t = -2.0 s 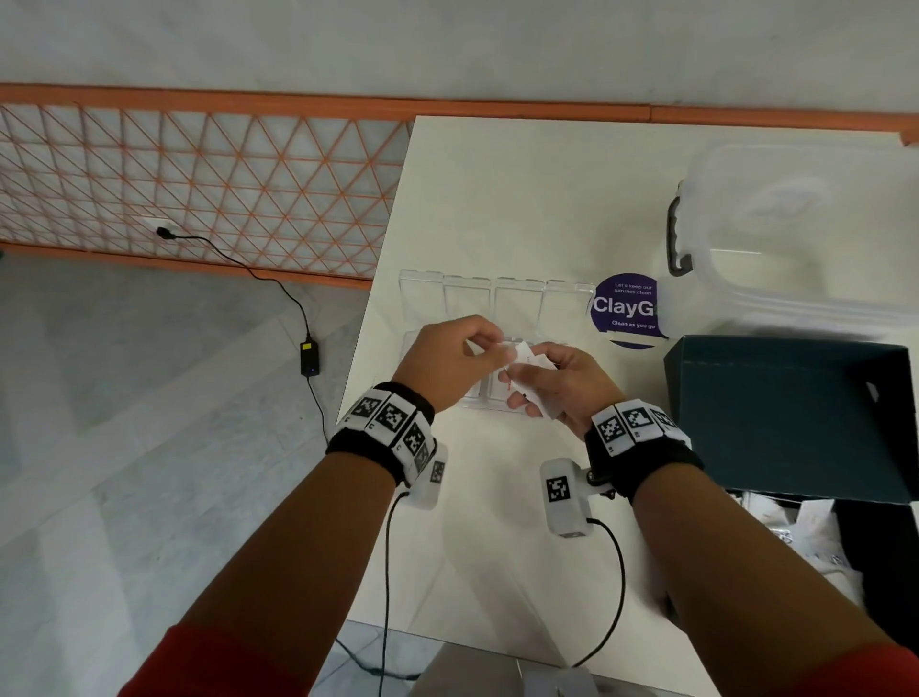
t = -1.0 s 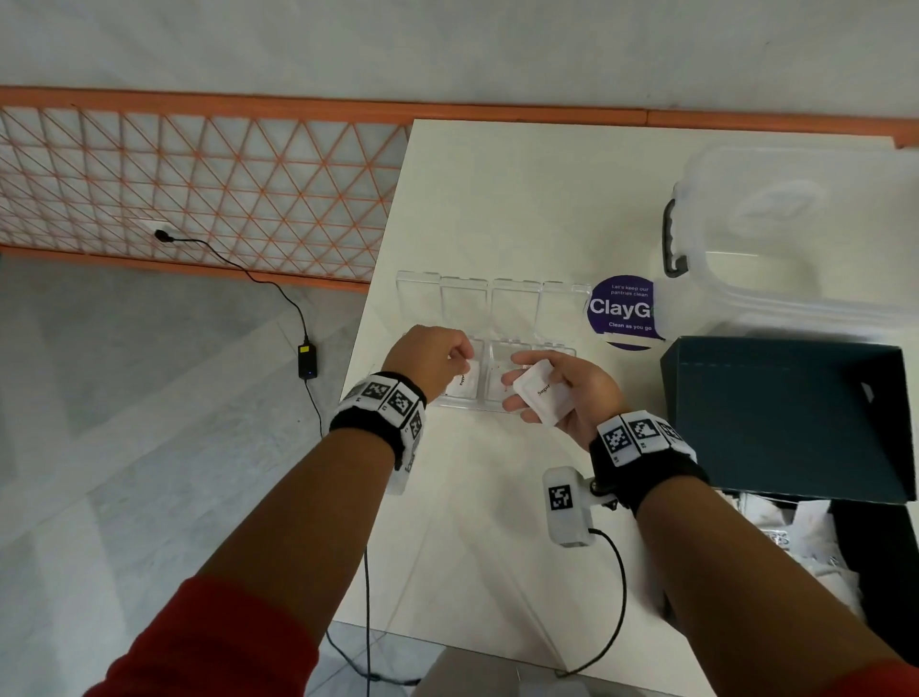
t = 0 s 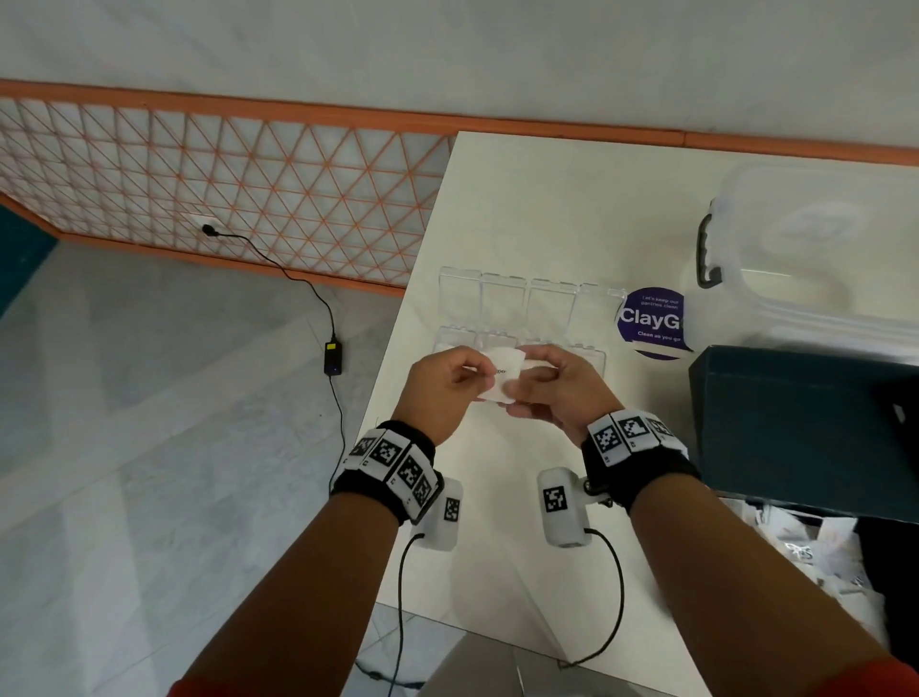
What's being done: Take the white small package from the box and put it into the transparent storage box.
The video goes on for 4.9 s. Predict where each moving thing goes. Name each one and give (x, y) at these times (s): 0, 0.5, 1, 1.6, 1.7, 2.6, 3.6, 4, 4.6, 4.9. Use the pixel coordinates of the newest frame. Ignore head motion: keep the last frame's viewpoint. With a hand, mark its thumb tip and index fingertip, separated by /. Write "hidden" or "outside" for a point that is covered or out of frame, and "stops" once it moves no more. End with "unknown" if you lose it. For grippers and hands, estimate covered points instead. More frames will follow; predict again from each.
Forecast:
small white sugar packet: (501, 372) (446, 352) (458, 366) stops
bunch of small white packets: hidden hidden hidden hidden hidden hidden (841, 545) (810, 522) (673, 450) (615, 430)
white and green Stevia packet: hidden hidden hidden hidden hidden hidden (838, 541) (803, 514) (660, 435) (601, 405)
left hand: (487, 379)/(494, 372) (430, 349)/(441, 339) (446, 362)/(456, 357) (454, 368)/(438, 388) (451, 369)/(437, 392) (712, 511)/(716, 512) (733, 526)/(730, 501) (862, 588)/(809, 441) (693, 467)/(687, 393) (613, 422)/(594, 379)
right hand: (505, 385)/(512, 363) (516, 404)/(518, 390) (524, 401)/(524, 388) (570, 391)/(570, 382) (587, 393)/(586, 384) (785, 561)/(788, 554) (847, 541)/(856, 537) (800, 507)/(803, 497) (657, 440)/(630, 409) (599, 421)/(581, 394)

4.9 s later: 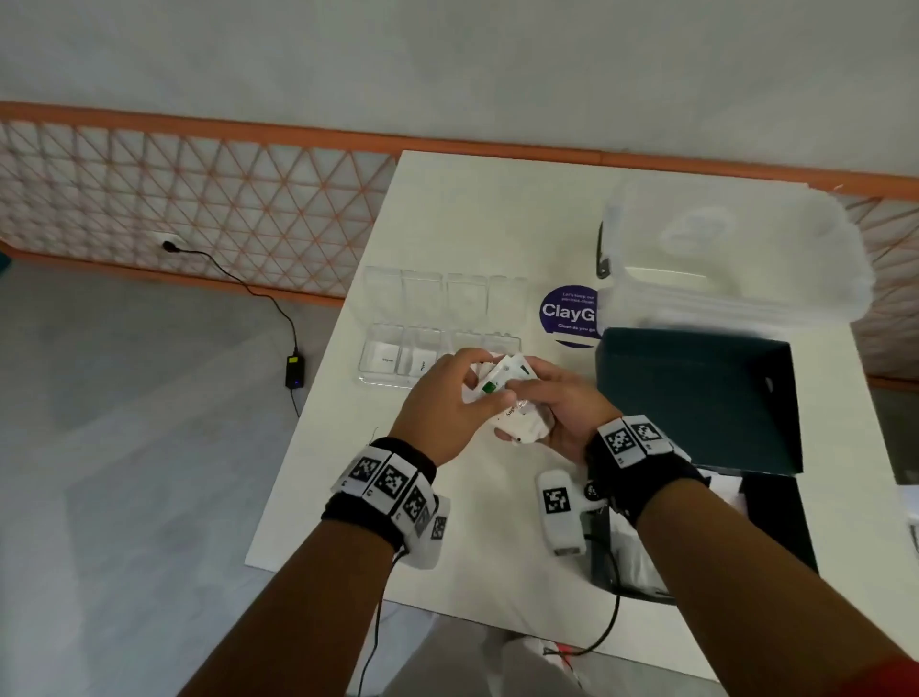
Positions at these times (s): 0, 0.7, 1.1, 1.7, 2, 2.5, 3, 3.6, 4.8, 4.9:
bunch of small white packets: (515, 398) (513, 404) (524, 399) (523, 410) (510, 413) (507, 417) (521, 422) (525, 419) (470, 388) (470, 386)
white and green Stevia packet: (503, 377) (468, 354) (494, 361) (505, 369) (500, 360) hidden hidden hidden hidden hidden
white and green Stevia packet: hidden (521, 383) (533, 377) (531, 387) (517, 391) (491, 362) (503, 352) (505, 368) (495, 353) (495, 353)
left hand: (510, 388)/(496, 353) (459, 350)/(456, 335) (485, 355)/(497, 344) (487, 363)/(501, 359) (506, 367)/(507, 354) (480, 359)/(477, 354) (495, 347)/(505, 348) (501, 367)/(501, 368) (437, 385)/(436, 345) (424, 369)/(424, 342)
right hand: (501, 390)/(489, 369) (500, 398)/(497, 380) (514, 391)/(511, 374) (514, 402)/(511, 387) (516, 415)/(499, 389) (497, 416)/(493, 397) (513, 420)/(509, 402) (518, 415)/(513, 396) (462, 396)/(460, 373) (456, 393)/(457, 370)

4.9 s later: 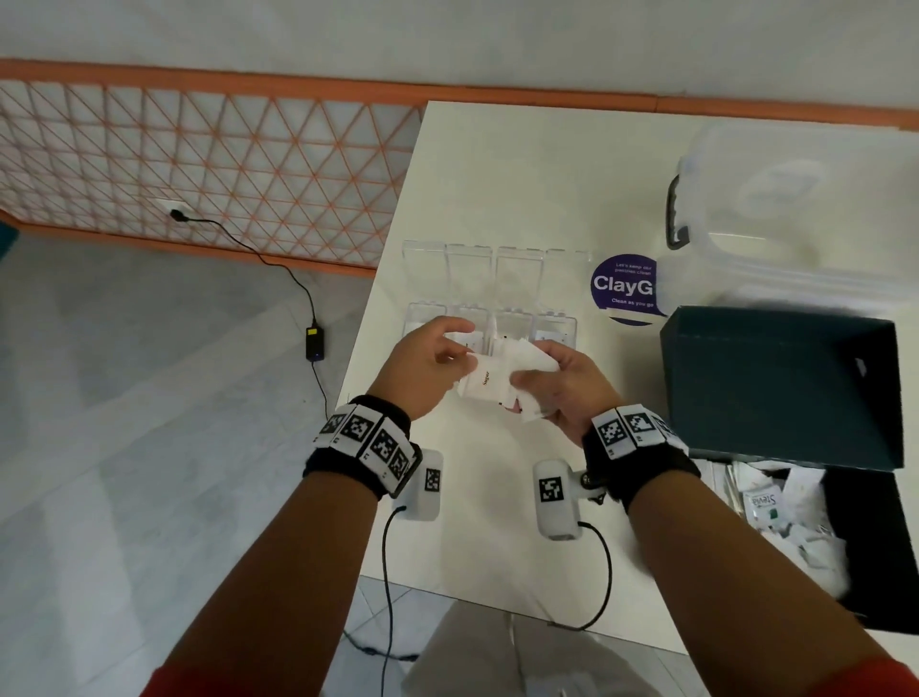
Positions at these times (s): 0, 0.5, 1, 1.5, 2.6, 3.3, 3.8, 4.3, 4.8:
bunch of small white packets: (526, 375) (510, 374) (513, 370) (498, 354) (511, 349) (514, 346) (507, 343) (503, 347) (477, 344)
small white sugar packet: (484, 378) (416, 316) (432, 339) hidden hidden hidden hidden hidden hidden
small white sugar packet: hidden hidden (521, 381) (480, 342) (429, 333) (432, 341) (433, 341) (433, 341) hidden
left hand: (475, 358)/(475, 327) (407, 307)/(408, 295) (427, 327)/(434, 318) (499, 347)/(468, 324) (416, 319)/(420, 310) (415, 332)/(418, 314) (408, 340)/(403, 335) (414, 332)/(407, 334) (485, 350)/(466, 318)
right hand: (510, 383)/(511, 357) (498, 381)/(496, 356) (520, 354)/(496, 344) (496, 351)/(489, 333) (513, 348)/(499, 334) (517, 344)/(505, 330) (511, 341)/(502, 327) (510, 347)/(494, 328) (485, 348)/(483, 341)

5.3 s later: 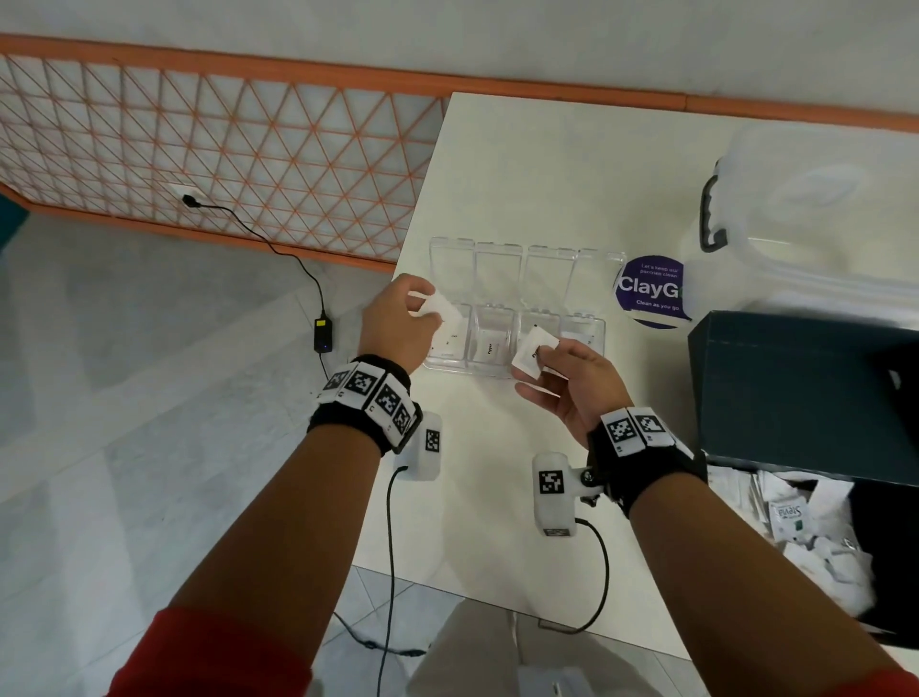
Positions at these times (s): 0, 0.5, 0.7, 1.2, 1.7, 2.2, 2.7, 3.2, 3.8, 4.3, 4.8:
small white sugar packet: (441, 316) (448, 335) (456, 337) hidden hidden hidden hidden (446, 339) stops
small white packet with dark print: (534, 352) (544, 356) (546, 353) (537, 349) (486, 329) (499, 348) hidden hidden (494, 349) stops
left hand: (433, 313)/(433, 290) (445, 333)/(448, 321) (437, 333)/(449, 331) (467, 317)/(470, 320) (484, 312)/(486, 304) (482, 325)/(493, 325) (483, 337)/(490, 341) (592, 367)/(598, 363) (726, 505)/(728, 498) (740, 581)/(769, 541) (746, 584)/(758, 540)
right hand: (536, 355)/(542, 352) (546, 361)/(554, 357) (547, 357)/(555, 355) (537, 353)/(543, 351) (533, 362)/(533, 349) (561, 366)/(562, 353) (601, 363)/(599, 351) (682, 404)/(672, 400) (764, 506)/(742, 501) (829, 584)/(782, 560) (812, 613)/(794, 595)

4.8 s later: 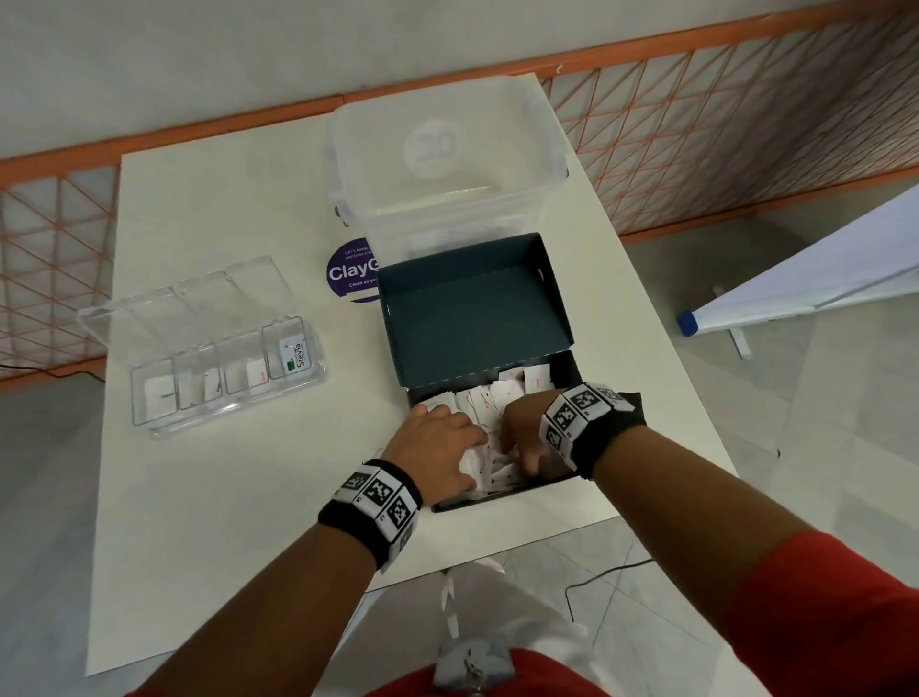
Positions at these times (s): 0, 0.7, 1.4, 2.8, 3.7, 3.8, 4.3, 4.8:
bunch of small white packets: hidden (466, 358) (306, 360) (266, 362) (282, 356) (291, 354) (312, 344) (309, 343)
small white packet with red print: hidden hidden hidden hidden (254, 348) (246, 346) (236, 359) (252, 365)
left hand: (479, 476)/(486, 436) (473, 385)/(436, 309) (337, 385)/(283, 321) (240, 360)/(227, 357) (240, 356)/(233, 343) (232, 354)/(221, 341) (210, 361)/(223, 342) (237, 353)/(234, 358)
right hand: (527, 472)/(522, 465) (470, 367)/(476, 365) (311, 365)/(302, 343) (272, 347)/(275, 317) (274, 366)/(270, 325) (280, 366)/(276, 323) (302, 351)/(299, 310) (297, 347)/(295, 308)

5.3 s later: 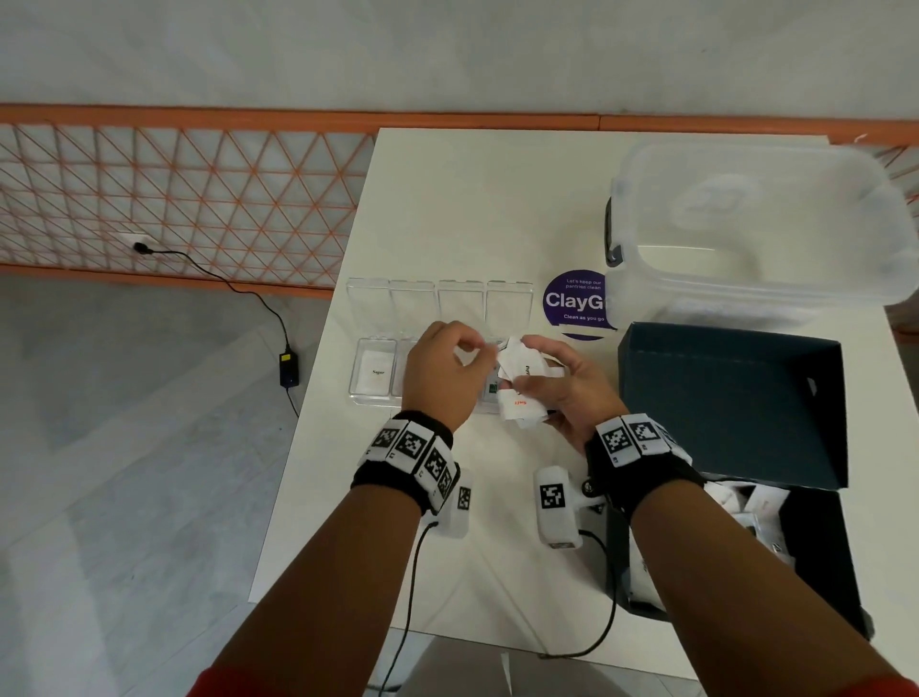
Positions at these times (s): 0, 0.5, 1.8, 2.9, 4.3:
bunch of small white packets: (524, 381) (509, 396) (487, 385) (466, 400) (485, 392)
small white packet with dark print: hidden (475, 367) (408, 368) hidden hidden
left hand: (492, 345)/(485, 344) (485, 351)/(479, 340) (374, 357)/(394, 351) (450, 370)/(440, 348) (409, 368)/(417, 374)
right hand: (512, 387)/(516, 342) (494, 406)/(499, 361) (476, 391)/(480, 352) (450, 409)/(453, 365) (469, 396)/(476, 360)

